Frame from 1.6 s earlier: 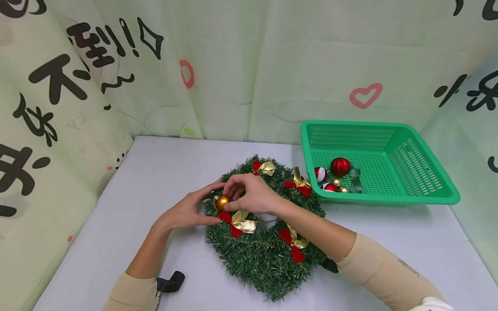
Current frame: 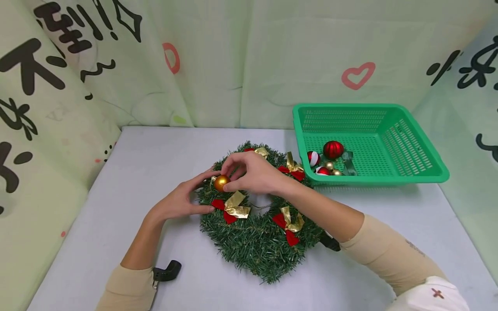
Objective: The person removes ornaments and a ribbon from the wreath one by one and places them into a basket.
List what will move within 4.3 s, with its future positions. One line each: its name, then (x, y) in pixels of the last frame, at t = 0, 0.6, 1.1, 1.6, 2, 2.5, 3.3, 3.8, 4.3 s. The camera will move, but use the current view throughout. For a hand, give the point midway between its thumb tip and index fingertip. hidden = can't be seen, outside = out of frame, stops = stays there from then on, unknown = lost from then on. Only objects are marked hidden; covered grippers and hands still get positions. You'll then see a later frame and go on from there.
gold ball ornament: (221, 183) (228, 175) (237, 165) (257, 153) (277, 146) (298, 141) (328, 148) (339, 157) (339, 162)
right hand: (231, 182) (237, 174) (246, 165) (266, 153) (284, 146) (304, 141) (334, 147) (344, 157) (345, 161)

